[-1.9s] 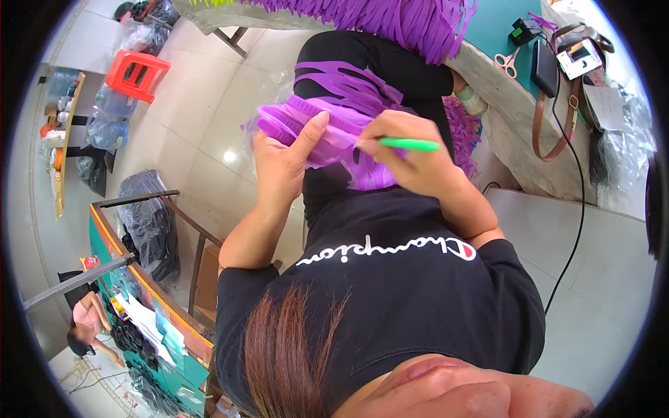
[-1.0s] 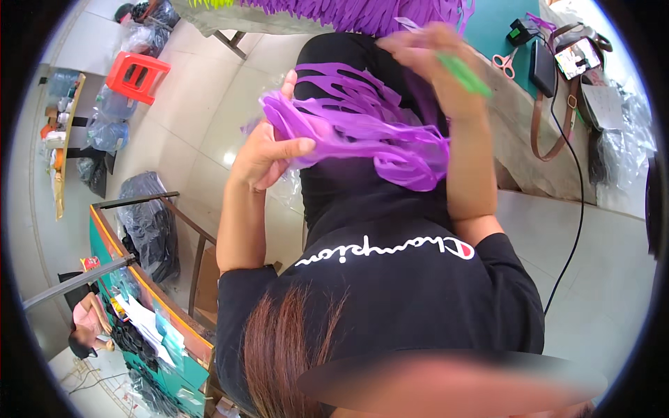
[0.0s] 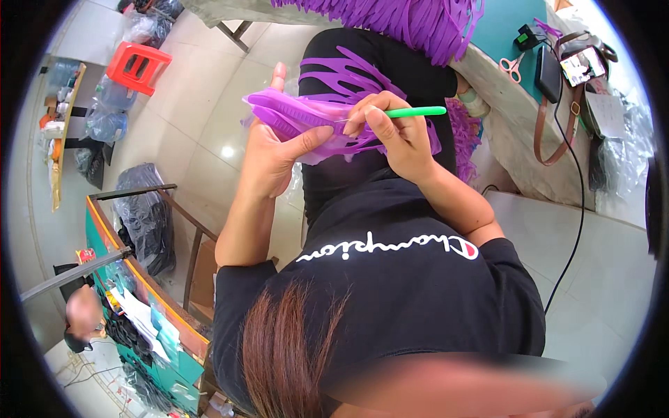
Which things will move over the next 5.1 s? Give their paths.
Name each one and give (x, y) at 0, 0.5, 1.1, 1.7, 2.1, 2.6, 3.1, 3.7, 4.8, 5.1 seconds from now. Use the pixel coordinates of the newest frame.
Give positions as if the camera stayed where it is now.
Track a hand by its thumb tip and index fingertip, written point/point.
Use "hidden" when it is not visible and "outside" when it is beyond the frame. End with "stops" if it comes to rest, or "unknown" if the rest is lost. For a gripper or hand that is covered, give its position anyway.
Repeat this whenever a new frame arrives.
green-handled pick tool: (411, 112) (468, 33) (386, 173) (419, 120) (416, 109) (412, 97) (405, 101) (397, 98) (406, 119) (405, 120)
bunch of purple rubber straps with thin webbing: (319, 120) (351, 154) (324, 130) (335, 134) (354, 136) (337, 116) (324, 113) (336, 119) (351, 127) (350, 130)
left hand: (331, 128)/(278, 75) (273, 254)/(302, 239) (311, 110)/(312, 108) (319, 115)/(320, 106) (303, 107)/(289, 77) (307, 127)/(278, 75) (331, 126)/(274, 73) (320, 118)/(305, 75) (297, 152)/(294, 140) (274, 150)/(271, 128)
right hand: (372, 114)/(360, 119) (434, 20)/(421, 21) (339, 151)/(339, 137) (373, 108)/(377, 111) (521, 197)/(526, 174) (379, 76)/(372, 74) (369, 105)/(356, 113) (346, 109)/(347, 93) (368, 110)/(371, 106) (368, 111)/(370, 108)

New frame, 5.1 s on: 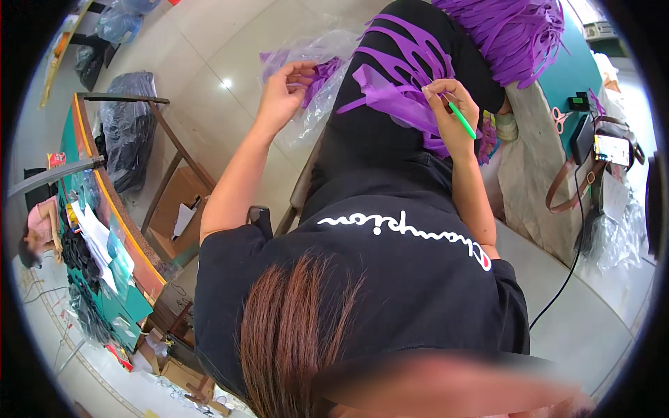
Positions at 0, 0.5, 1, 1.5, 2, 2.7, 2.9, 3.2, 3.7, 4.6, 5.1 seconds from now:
green-handled pick tool: (460, 117) (459, 119) (472, 124) (454, 142) (473, 191) (566, 244) (562, 243) (521, 242) (575, 246) (522, 220) (516, 201)
bunch of purple rubber straps with thin webbing: (402, 101) (400, 101) (412, 107) (407, 106) (436, 116) (471, 152) (477, 147) (476, 154) (502, 168) (504, 167) (493, 154)
single purple rubber strap: hidden hidden hidden hidden hidden hidden hidden (452, 141) (484, 115) (526, 136) (533, 104)
left hand: (307, 90)/(314, 66) (339, 114)/(338, 104) (330, 75)/(328, 66) (341, 59)/(328, 44) (374, 77)/(382, 52) (398, 99)/(415, 94) (409, 100)/(419, 98) (438, 119)/(447, 123) (470, 93)/(480, 102) (527, 128)/(533, 137) (519, 73)/(532, 85)
right hand: (428, 92)/(432, 90) (427, 93)/(431, 90) (439, 96)/(444, 96) (424, 117)/(437, 110) (437, 158)/(456, 164) (559, 236)/(561, 236) (553, 237)/(555, 231) (493, 224)/(518, 225) (576, 213)/(574, 213) (516, 178)/(529, 190) (517, 176)/(524, 186)

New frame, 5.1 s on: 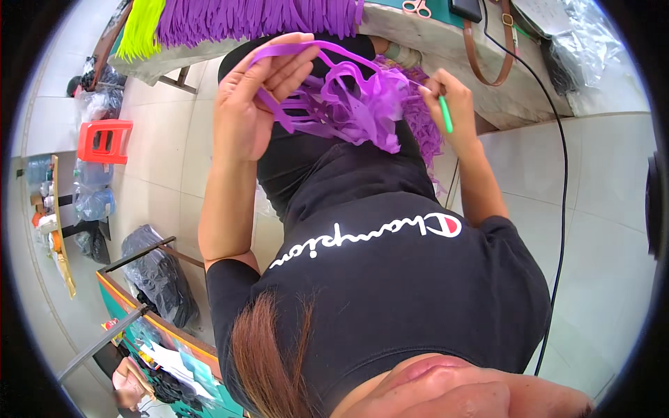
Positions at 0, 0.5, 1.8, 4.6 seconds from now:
green-handled pick tool: (444, 112) (462, 155) (386, 31) hidden
bunch of purple rubber straps with thin webbing: (355, 104) (346, 106) (349, 115) (372, 144)
single purple rubber strap: (308, 46) (255, 25) (322, 41) (538, 50)
left hand: (263, 51)/(294, 36) (169, 50)/(203, 18) (339, 75)/(313, 63) (436, 126)/(439, 138)
right hand: (425, 90)/(438, 92) (456, 164)/(458, 160) (325, 19)/(351, 22) unknown

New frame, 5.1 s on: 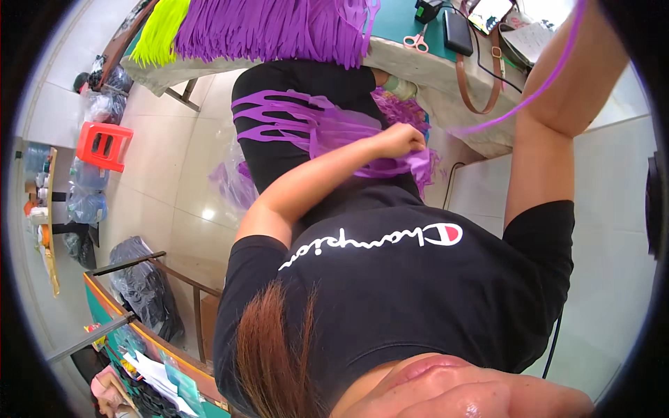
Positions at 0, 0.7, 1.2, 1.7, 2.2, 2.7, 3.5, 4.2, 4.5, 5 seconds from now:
green-handled pick tool: hidden hidden (405, 127) (495, 108) (432, 119) (386, 137) (416, 107) (379, 64) (366, 51) (368, 115)
bunch of purple rubber straps with thin webbing: (345, 131) (297, 157) (305, 142) (351, 125) (303, 123) (289, 130) (289, 138) (285, 131) (316, 121) (326, 121)
small pink scissors: (417, 41) (417, 41) (417, 41) (417, 41) (417, 41) (417, 41) (417, 41) (394, 71) (385, 84) (365, 111)
left hand: (391, 138)/(390, 136) (380, 138)/(381, 138) (369, 117)/(368, 108) (310, 180)/(312, 171) (223, 117)/(222, 111) (206, 122)/(204, 118) (340, 133)/(340, 131) (324, 107)/(322, 105) (322, 107)/(324, 98) (324, 106)/(329, 94)

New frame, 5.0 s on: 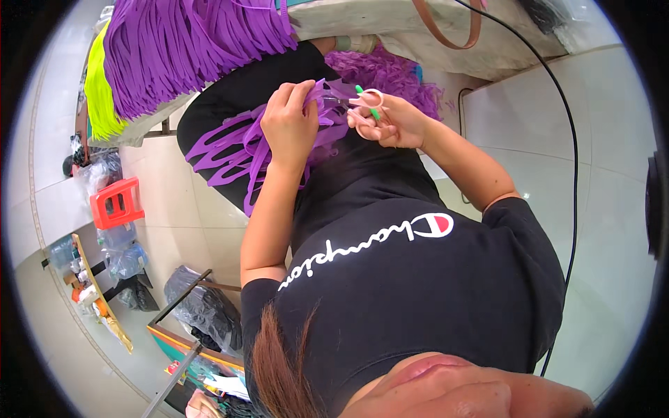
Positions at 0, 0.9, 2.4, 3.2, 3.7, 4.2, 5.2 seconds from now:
green-handled pick tool: (368, 103) (383, 119) (396, 92) (375, 26) outside (298, 14) hidden
bunch of purple rubber straps with thin webbing: (314, 120) (300, 128) (303, 128) (298, 126) (262, 142) (286, 147) (317, 42)
small pink scissors: (362, 103) (387, 128) (391, 98) (371, 31) (335, 9) hidden hidden
thin purple rubber scrap: hidden hidden (354, 100) (368, 55) hidden hidden hidden
left hand: (310, 99)/(312, 85) (282, 99)/(280, 89) (279, 98)/(277, 90) (279, 99)/(277, 89) (329, 87)/(324, 75) (219, 170)/(207, 161) outside
right hand: (366, 94)/(355, 125) (383, 132)/(387, 143) (384, 103)/(387, 105) (381, 35)/(372, 20) (333, 6)/outside (294, 31)/(308, 20) outside

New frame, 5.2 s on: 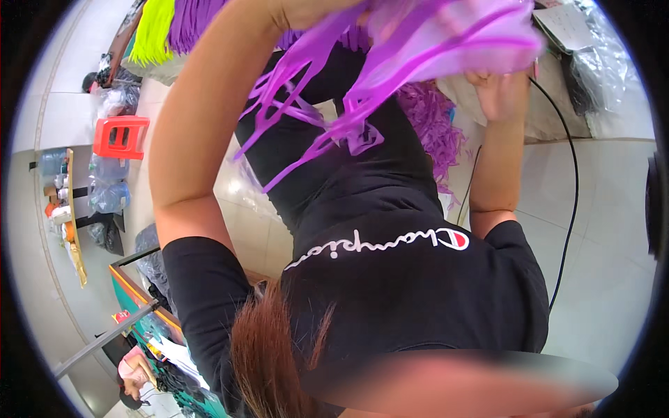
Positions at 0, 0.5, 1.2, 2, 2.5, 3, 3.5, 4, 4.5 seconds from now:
green-handled pick tool: hidden hidden (391, 65) (408, 99) (413, 88) (413, 95) (425, 88) (411, 139) (405, 152)
bunch of purple rubber straps with thin webbing: (408, 52) (495, 33) (350, 129) (349, 135) (345, 130) (343, 136) (357, 138) (344, 138) (345, 139)

